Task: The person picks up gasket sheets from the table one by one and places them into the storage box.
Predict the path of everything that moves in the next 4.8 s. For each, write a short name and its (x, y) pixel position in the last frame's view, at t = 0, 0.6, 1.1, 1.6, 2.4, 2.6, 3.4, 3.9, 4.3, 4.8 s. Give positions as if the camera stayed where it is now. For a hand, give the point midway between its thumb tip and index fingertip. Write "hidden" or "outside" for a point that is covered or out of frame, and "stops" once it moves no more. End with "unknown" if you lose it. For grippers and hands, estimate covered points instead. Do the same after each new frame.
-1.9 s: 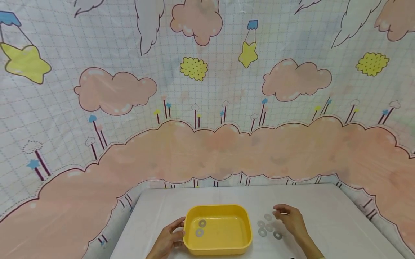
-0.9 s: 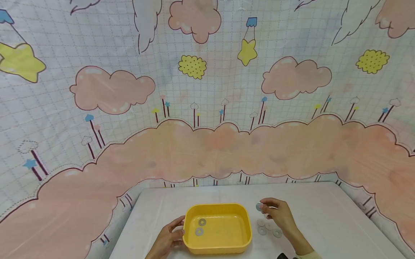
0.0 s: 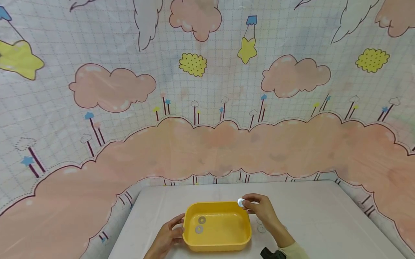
silver metal washer: (241, 203) (227, 204) (220, 209) (214, 212) (210, 213) (211, 216) (214, 217) stops
right hand: (238, 199) (224, 201) (217, 206) (210, 209) (206, 210) (207, 210) (210, 204) (219, 201) (228, 199) (240, 199)

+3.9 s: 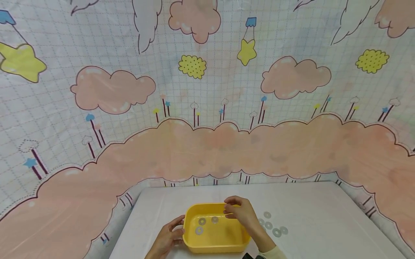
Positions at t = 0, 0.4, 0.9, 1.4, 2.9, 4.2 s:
right hand: (220, 204) (229, 201) (241, 201) (251, 199) (266, 206) (263, 213)

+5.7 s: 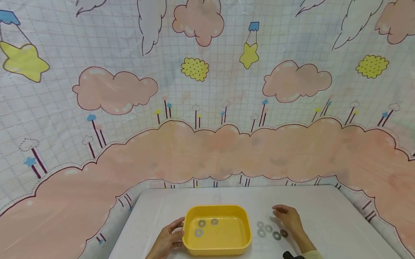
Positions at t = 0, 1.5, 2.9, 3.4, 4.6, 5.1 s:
silver metal washer: (272, 213) (259, 205) (234, 210) (224, 215) (211, 222) (211, 227)
right hand: (269, 209) (255, 202) (230, 207) (221, 212) (208, 220) (208, 223)

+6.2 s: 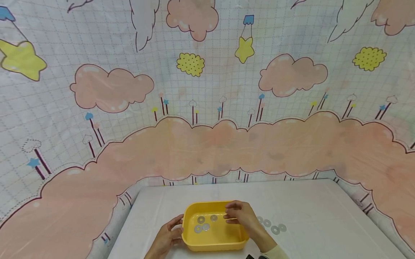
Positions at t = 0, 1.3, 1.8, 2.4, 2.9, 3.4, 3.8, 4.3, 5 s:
right hand: (221, 208) (246, 203) (258, 207) (270, 212) (274, 218) (271, 225) (269, 226) (269, 228) (272, 226)

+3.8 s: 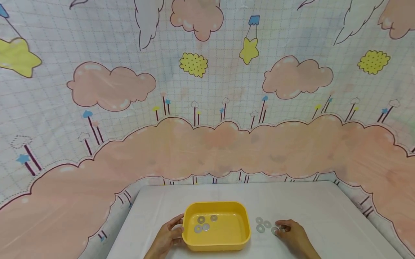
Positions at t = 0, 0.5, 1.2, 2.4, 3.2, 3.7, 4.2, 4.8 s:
silver metal washer with wide hole: (276, 230) (276, 231) (277, 230) (265, 218) (254, 211) (241, 209) (231, 210) (220, 215)
right hand: (271, 228) (270, 230) (274, 228) (262, 214) (250, 207) (237, 205) (228, 207) (217, 213)

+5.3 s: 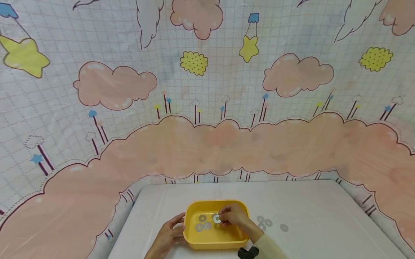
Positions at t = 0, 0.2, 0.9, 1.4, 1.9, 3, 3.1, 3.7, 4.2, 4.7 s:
right hand: (214, 216) (213, 219) (215, 220) (219, 211) (228, 208) (255, 212) (258, 212) (269, 218) (277, 221) (282, 223)

